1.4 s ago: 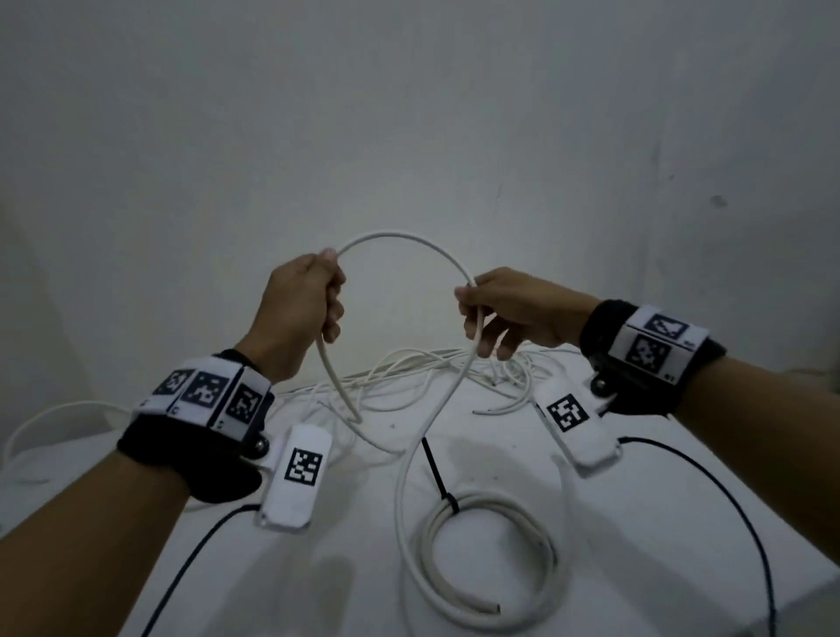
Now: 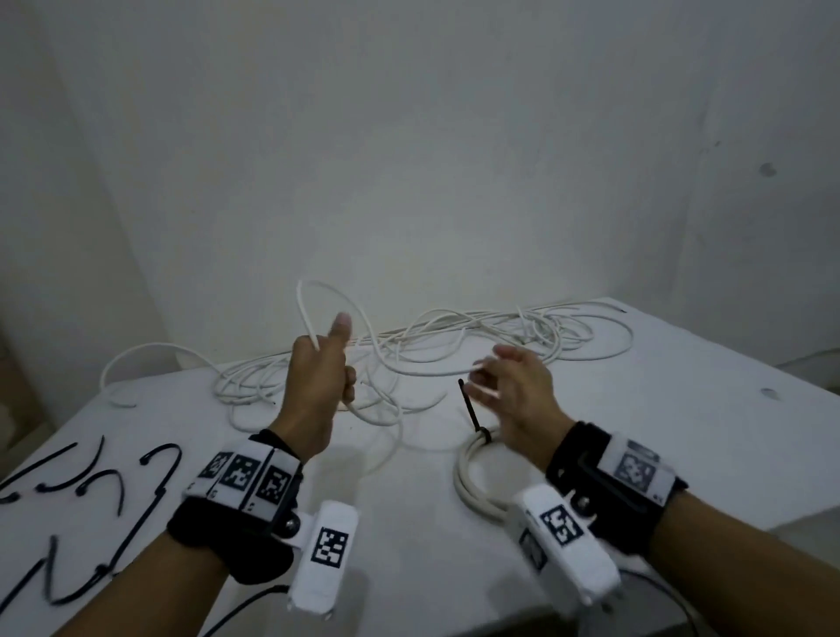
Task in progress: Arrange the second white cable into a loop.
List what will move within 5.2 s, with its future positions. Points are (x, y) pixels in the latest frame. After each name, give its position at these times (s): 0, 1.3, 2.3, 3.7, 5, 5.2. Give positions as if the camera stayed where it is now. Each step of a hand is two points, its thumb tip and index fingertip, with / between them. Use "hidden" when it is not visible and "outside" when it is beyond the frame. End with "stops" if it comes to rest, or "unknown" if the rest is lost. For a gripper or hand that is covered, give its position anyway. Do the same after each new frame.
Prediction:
short white cable: (371, 335) (376, 352) (338, 391) (351, 409) (195, 519) (130, 527)
left hand: (342, 314)/(333, 346) (302, 273)/(324, 309) (276, 308)/(281, 346) (298, 369)/(304, 374) (169, 443)/(183, 462) (100, 434)/(118, 463)
right hand: (485, 368)/(496, 349) (389, 282)/(392, 299) (355, 473)/(378, 498) (367, 336)/(357, 329) (181, 427)/(169, 441) (131, 443)/(118, 435)

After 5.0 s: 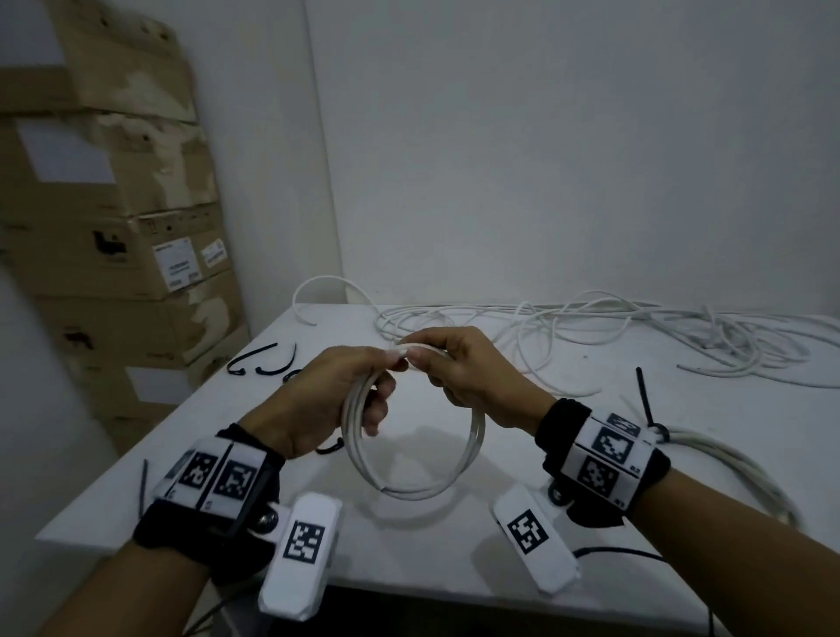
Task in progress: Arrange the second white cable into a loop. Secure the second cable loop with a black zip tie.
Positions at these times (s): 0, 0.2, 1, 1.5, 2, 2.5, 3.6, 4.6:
short white cable: (412, 423) (364, 414) (299, 402) (495, 400) (566, 424) (591, 434) (579, 447) (587, 446)
black zip tie: hidden hidden (411, 410) (492, 420) (578, 324) (584, 336) (588, 367) (598, 365)
left hand: (402, 354)/(406, 373) (354, 332)/(363, 359) (288, 321)/(303, 348) (482, 337)/(478, 349) (577, 339)/(588, 336) (576, 344)/(595, 338) (555, 365)/(582, 369) (569, 364)/(596, 350)
right hand: (409, 343)/(396, 353) (372, 346)/(358, 338) (404, 442)/(403, 445) (528, 477)/(513, 487) (591, 393)/(575, 393) (612, 373)/(616, 346) (595, 373)/(594, 354) (610, 371)/(608, 358)

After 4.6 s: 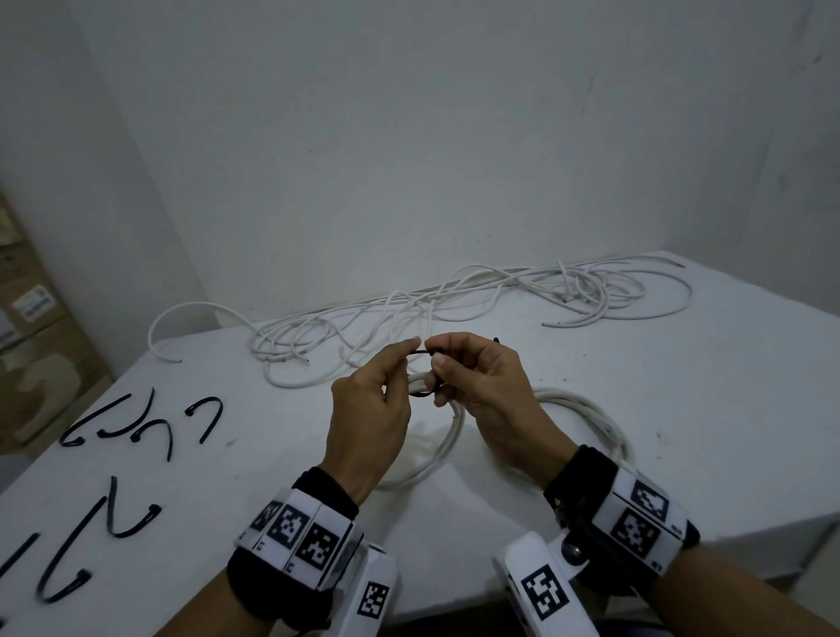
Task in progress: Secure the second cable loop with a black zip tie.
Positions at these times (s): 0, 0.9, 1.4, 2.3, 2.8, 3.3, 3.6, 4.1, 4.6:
short white cable: (423, 440) (423, 438) (427, 443) (438, 451) (427, 451) (437, 421) (522, 399) (613, 412) (545, 431)
black zip tie: (423, 355) (420, 357) (416, 359) (440, 341) (415, 339) (436, 309) (525, 312) (626, 325) (543, 352)
left hand: (399, 360)/(422, 339) (406, 357)/(429, 341) (437, 355)/(436, 346) (442, 365)/(433, 389) (424, 364)/(418, 384) (424, 343)/(419, 354) (475, 412)/(471, 388) (590, 418)/(566, 403) (528, 441)/(491, 417)
right hand: (434, 359)/(424, 347) (420, 356)/(417, 346) (413, 337)/(423, 344) (425, 278)/(439, 291) (418, 317)/(420, 315) (466, 385)/(462, 379) (553, 368)/(553, 358) (658, 390)/(648, 362) (582, 405)/(582, 390)

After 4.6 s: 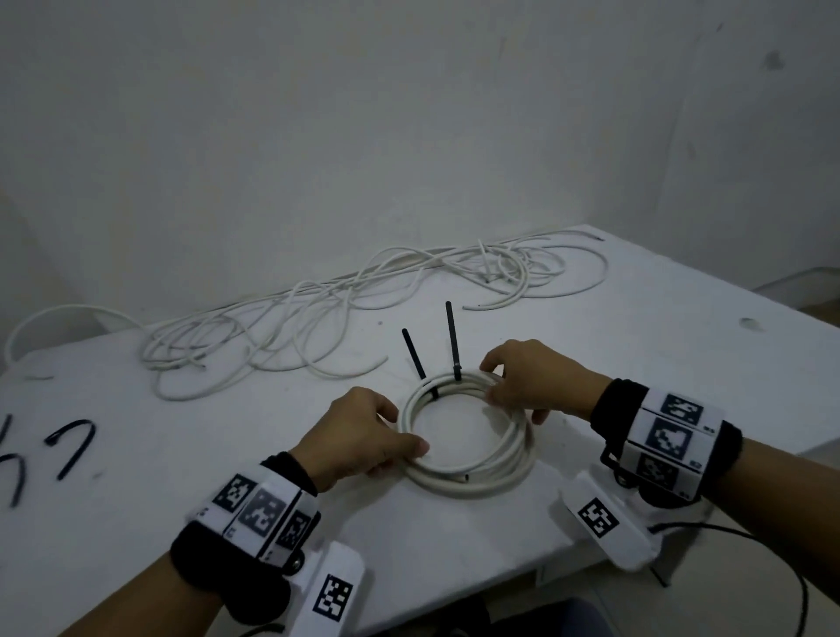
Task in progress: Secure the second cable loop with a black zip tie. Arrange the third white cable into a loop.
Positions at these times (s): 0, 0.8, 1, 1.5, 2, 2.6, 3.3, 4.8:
long white cable: (496, 276) (496, 276) (484, 269) (444, 117) (476, 88) (449, 146) outside (372, 297)
left hand: (431, 443)/(397, 417) (396, 288)/(378, 283) (395, 284)/(378, 278) (405, 228)/(354, 162) (367, 186)/(352, 218) outside/(340, 11) (163, 31)/(190, 79) (187, 120)/(218, 141)
right hand: (490, 396)/(492, 379) (473, 261)/(491, 260) (473, 245)/(476, 250) outside outside (401, 98)/(418, 102) (460, 116)/(495, 160) (514, 306)/(514, 272)

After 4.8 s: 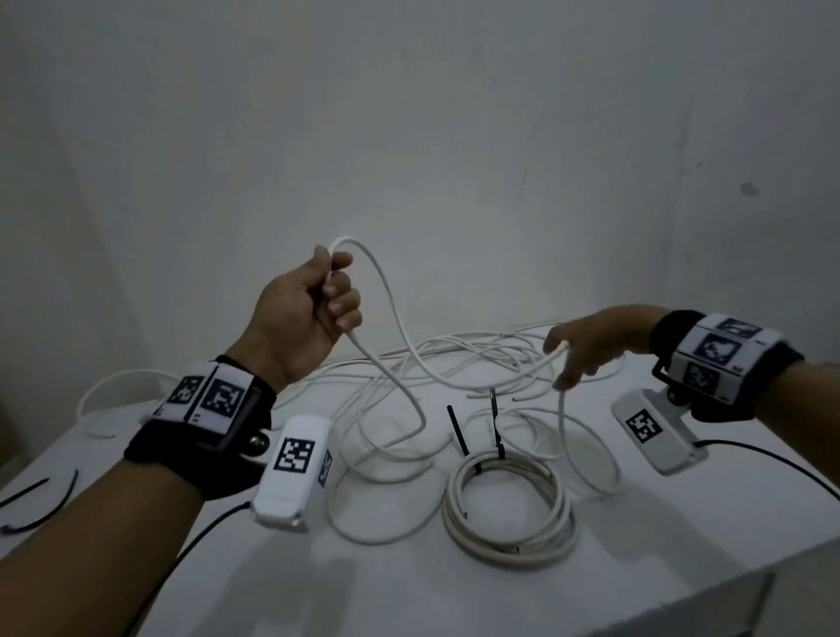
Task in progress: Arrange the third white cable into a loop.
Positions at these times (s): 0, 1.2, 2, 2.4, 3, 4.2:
long white cable: (440, 377) (507, 256) (464, 212) (435, 232) (390, 332) (421, 277)
left hand: (325, 246)/(348, 261) (360, 327)/(352, 344) (351, 311)/(342, 332) (299, 289)/(299, 316) (342, 235)/(368, 251) (384, 325)/(347, 384)
right hand: (554, 390)/(550, 360) (534, 306)/(543, 304) (479, 202)/(487, 212) (488, 245)/(487, 245) (434, 360)/(407, 331) (457, 274)/(452, 283)

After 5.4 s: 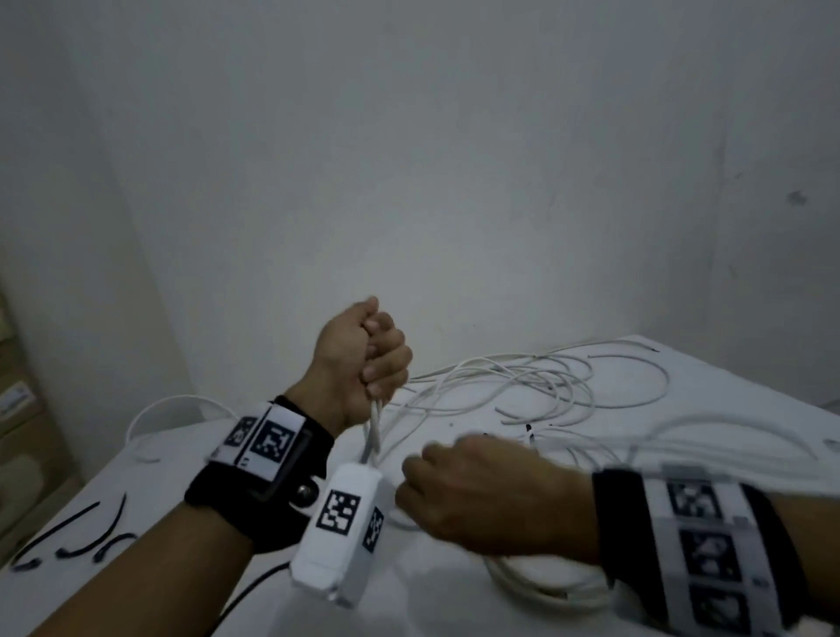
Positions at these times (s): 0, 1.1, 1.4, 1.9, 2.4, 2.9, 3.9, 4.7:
long white cable: (377, 433) (414, 448) (429, 447) (431, 417) (384, 431) (280, 255) (441, 429) (381, 415)
left hand: (379, 301)/(370, 329) (434, 350)/(425, 417) (424, 360)/(416, 407) (395, 312)/(402, 365) (346, 330)/(330, 371) (218, 245)/(220, 262) (398, 318)/(411, 381) (347, 316)/(332, 360)
right hand: (440, 487)/(448, 501) (420, 401)/(424, 349) (411, 394)/(413, 341) (399, 343)/(433, 348) (504, 307)/(507, 317) (515, 389)/(509, 379) (424, 323)/(461, 300) (504, 340)/(516, 343)

